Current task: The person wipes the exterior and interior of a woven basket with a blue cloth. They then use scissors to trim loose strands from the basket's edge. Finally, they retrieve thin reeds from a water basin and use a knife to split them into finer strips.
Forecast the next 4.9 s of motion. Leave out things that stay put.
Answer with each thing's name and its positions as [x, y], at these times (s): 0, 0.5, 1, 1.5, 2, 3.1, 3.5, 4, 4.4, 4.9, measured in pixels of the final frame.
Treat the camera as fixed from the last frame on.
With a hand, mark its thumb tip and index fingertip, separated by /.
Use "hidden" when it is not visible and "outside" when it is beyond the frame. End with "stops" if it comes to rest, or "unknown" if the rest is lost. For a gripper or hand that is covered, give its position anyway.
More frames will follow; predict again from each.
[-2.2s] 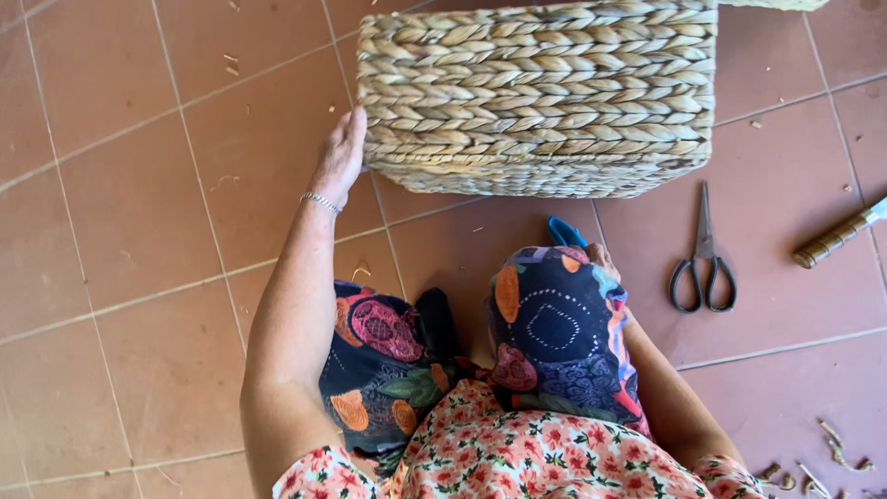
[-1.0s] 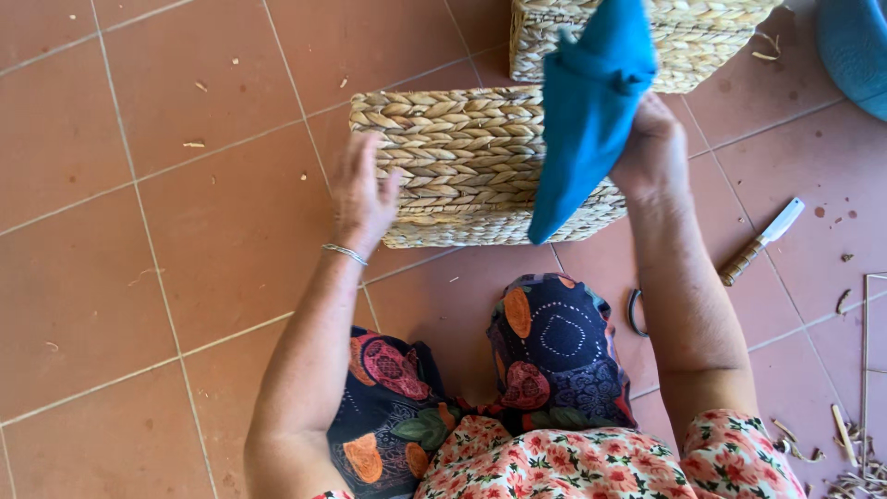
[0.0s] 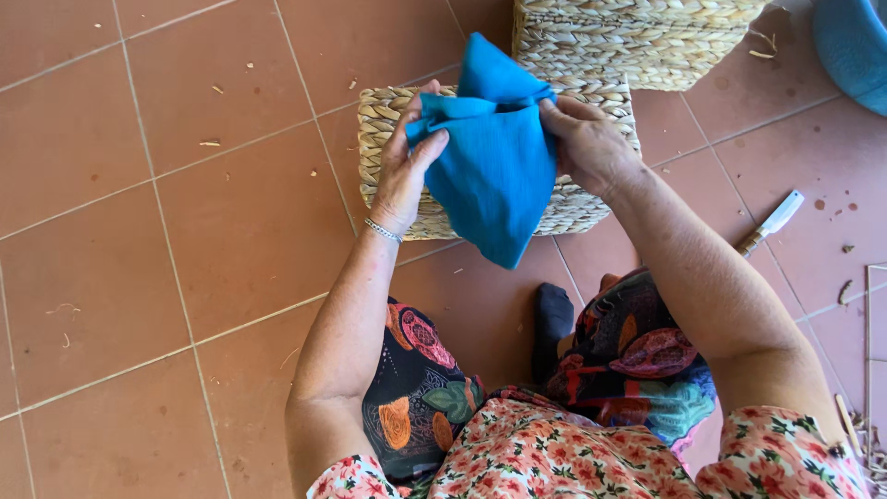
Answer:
woven rectangular basket: [496, 159] [496, 159] [496, 159] [496, 159] [499, 166] [484, 152] [508, 153] [532, 129] [517, 119] [509, 119]
blue cloth: [488, 152] [468, 153] [501, 147] [460, 129] [518, 105] [614, 163] [637, 112] [462, 126] [555, 245] [562, 202]
left hand: [445, 136]/[438, 96] [424, 96]/[422, 95] [469, 147]/[458, 121] [445, 130]/[461, 127] [370, 158]/[353, 157] [364, 167]/[347, 150] [386, 177]/[339, 129] [405, 180]/[375, 143] [389, 189]/[355, 129] [365, 131]/[353, 105]
right hand: [544, 104]/[526, 103] [529, 129]/[513, 117] [532, 124]/[548, 98] [481, 188]/[477, 120] [538, 169]/[528, 134] [614, 177]/[616, 149] [635, 170]/[643, 129] [498, 198]/[486, 148] [586, 277]/[570, 241] [567, 255]/[560, 212]

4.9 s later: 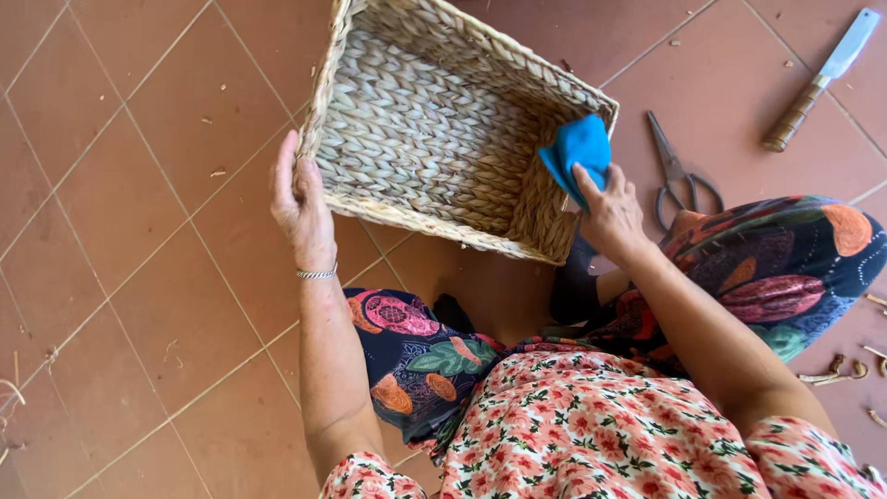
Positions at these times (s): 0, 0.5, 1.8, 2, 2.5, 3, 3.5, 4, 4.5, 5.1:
woven rectangular basket: [446, 128] [435, 135] [498, 163] [499, 193] [508, 195] [504, 194] [502, 192] stops
blue cloth: [578, 155] [540, 150] [660, 137] [650, 125] [651, 113] [646, 116] [648, 107] [643, 107] stops
left hand: [312, 161]/[292, 135] [307, 160]/[286, 138] [352, 184]/[342, 176] [376, 211]/[360, 211] [370, 149]/[351, 129] [360, 136]/[353, 130] [362, 153]/[349, 136] [364, 133]/[347, 127] [353, 127]/[344, 131] [349, 130]/[342, 132]
right hand: [592, 218]/[576, 169] [576, 183]/[561, 137] [636, 148]/[653, 123] [626, 149]/[649, 115] [635, 146]/[662, 102] [634, 145]/[653, 102] [636, 138]/[660, 90] [634, 138]/[654, 92] stops

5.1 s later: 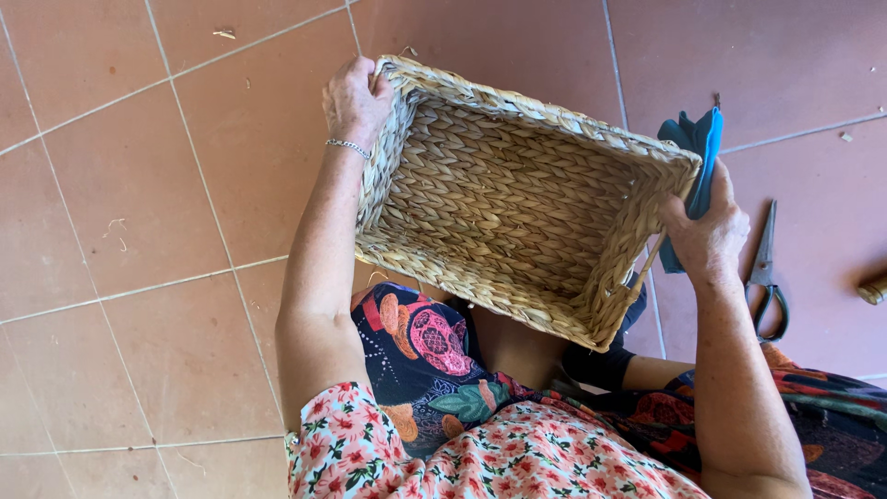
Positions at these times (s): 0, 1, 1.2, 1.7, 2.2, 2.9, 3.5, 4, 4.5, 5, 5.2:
woven rectangular basket: [516, 198] [525, 197] [523, 196] [505, 191] [484, 187] [487, 196] stops
blue cloth: [694, 169] [694, 172] [697, 172] [712, 189] [632, 276] stops
black-handled scissors: [764, 277] [764, 277] [764, 277] [764, 277] [764, 277] [737, 264] [628, 172] [510, 164] [503, 140] [485, 161] [441, 161]
left hand: [381, 75]/[373, 74] [389, 79]/[372, 58] [389, 77]/[378, 62] [409, 71]/[403, 75] [469, 86]/[467, 93] [461, 100]/[462, 110] [461, 99]/[462, 110] [459, 113]/[462, 123] [458, 114]/[461, 121] [373, 88]/[376, 78] [369, 93]/[346, 62]
right hand: [670, 197]/[710, 154] [671, 197]/[707, 158] [669, 196]/[706, 157] [707, 199]/[733, 175] [657, 242]/[675, 223] [723, 272]/[775, 265] [690, 140]/[649, 146] [535, 129]/[589, 170] [518, 123]/[548, 142] [506, 169]/[515, 146] [470, 168]/[479, 135]

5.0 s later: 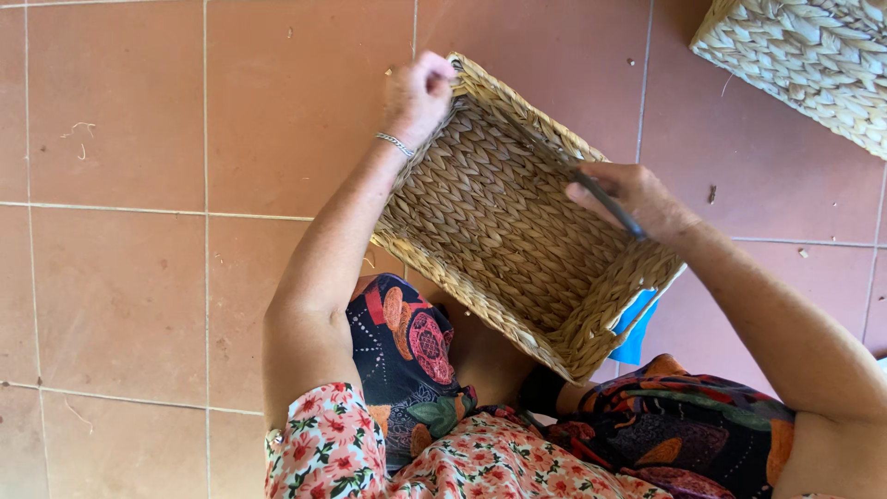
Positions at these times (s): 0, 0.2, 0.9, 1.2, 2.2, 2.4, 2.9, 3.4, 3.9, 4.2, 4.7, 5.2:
woven rectangular basket: [520, 222] [521, 216] [523, 220] [523, 218] [524, 215] [524, 215] [524, 215] [527, 217] [523, 214] [538, 205] [528, 210] [579, 189]
blue cloth: [633, 330] [633, 330] [633, 330] [633, 330] [633, 330] [633, 330] [633, 330] [633, 330] [633, 330] [633, 330] [633, 330] [612, 313]
black-handled scissors: [575, 177] [541, 163] [526, 137] [512, 141] [525, 169] [523, 144] [514, 144] [513, 138] [583, 128] [715, 149] [715, 312] [704, 357]
left hand: [441, 87]/[449, 79] [436, 90]/[429, 55] [438, 73]/[443, 65] [444, 70]/[443, 71] [404, 53]/[407, 32] [428, 88]/[429, 80] [436, 100]/[438, 91] [431, 98]/[433, 91] [431, 98]/[427, 85] [430, 112]/[410, 84] [387, 164]/[378, 158] [426, 85]/[413, 79]
right hand: [566, 195]/[570, 179] [533, 184]/[543, 158] [514, 166]/[528, 143] [508, 180]/[527, 139] [535, 196]/[540, 171] [525, 185]/[538, 154] [524, 179]/[529, 140] [511, 168]/[518, 146] [572, 160]/[582, 136] [680, 178]/[694, 153] [662, 286]/[678, 270] [628, 290]/[648, 274]

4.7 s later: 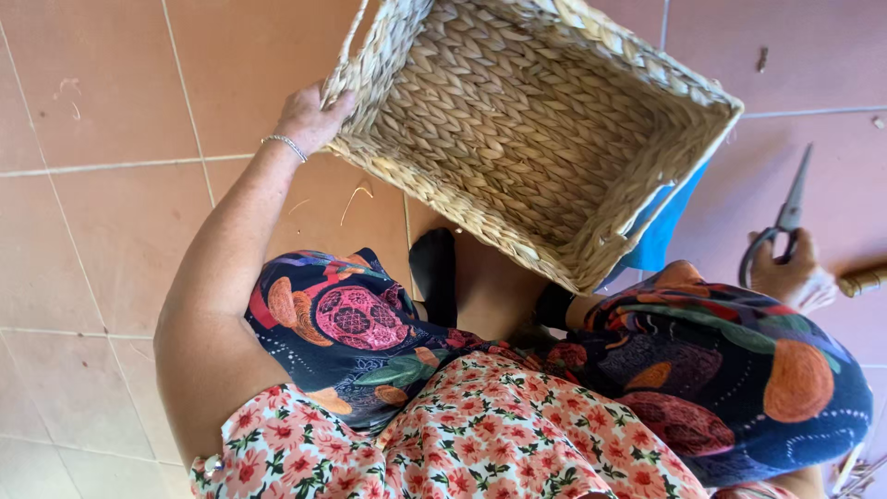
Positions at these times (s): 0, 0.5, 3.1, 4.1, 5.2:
woven rectangular basket: [527, 128] [558, 108] [519, 77] [566, 75] [581, 126]
blue cloth: [657, 225] [647, 238] [706, 136] [758, 132] [607, 203]
black-handled scissors: [786, 226] [762, 284] stops
left hand: [352, 99]/[345, 91] outside outside outside/[399, 42] [433, 1]/[422, 4]
right hand: [717, 192]/[743, 169] [677, 196]/[704, 173] [688, 164]/[710, 130] [782, 94]/[805, 58] [625, 256]/[590, 244]

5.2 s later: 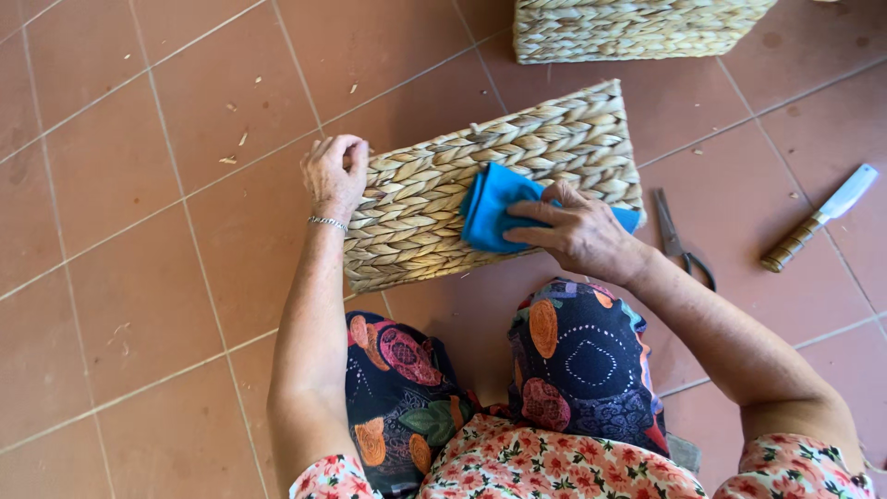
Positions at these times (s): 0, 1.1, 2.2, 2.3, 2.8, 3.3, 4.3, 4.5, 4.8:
woven rectangular basket: [485, 187] [443, 165] stops
blue cloth: [510, 211] [420, 202] [420, 202] [420, 202] [420, 202] [420, 202] [396, 186] [306, 183] [407, 165]
black-handled scissors: [675, 247] [631, 257] [675, 188] [609, 167] [461, 141] [458, 143] [651, 259] [649, 270] [610, 298]
left hand: [368, 143]/[362, 147] [387, 130]/[389, 105] [406, 93]/[406, 97] [406, 95]/[405, 100] [407, 101]/[403, 104] [408, 102]/[403, 109] [408, 208]/[400, 169] [329, 191]/[293, 159] [403, 155]/[378, 134]
right hand: [539, 240]/[507, 233] [628, 241]/[642, 224] [652, 219]/[687, 188] [611, 202]/[640, 154] [504, 159]/[498, 119] [494, 168]/[486, 119] [641, 269]/[669, 255] [638, 290]/[653, 284] [558, 196]/[561, 172]

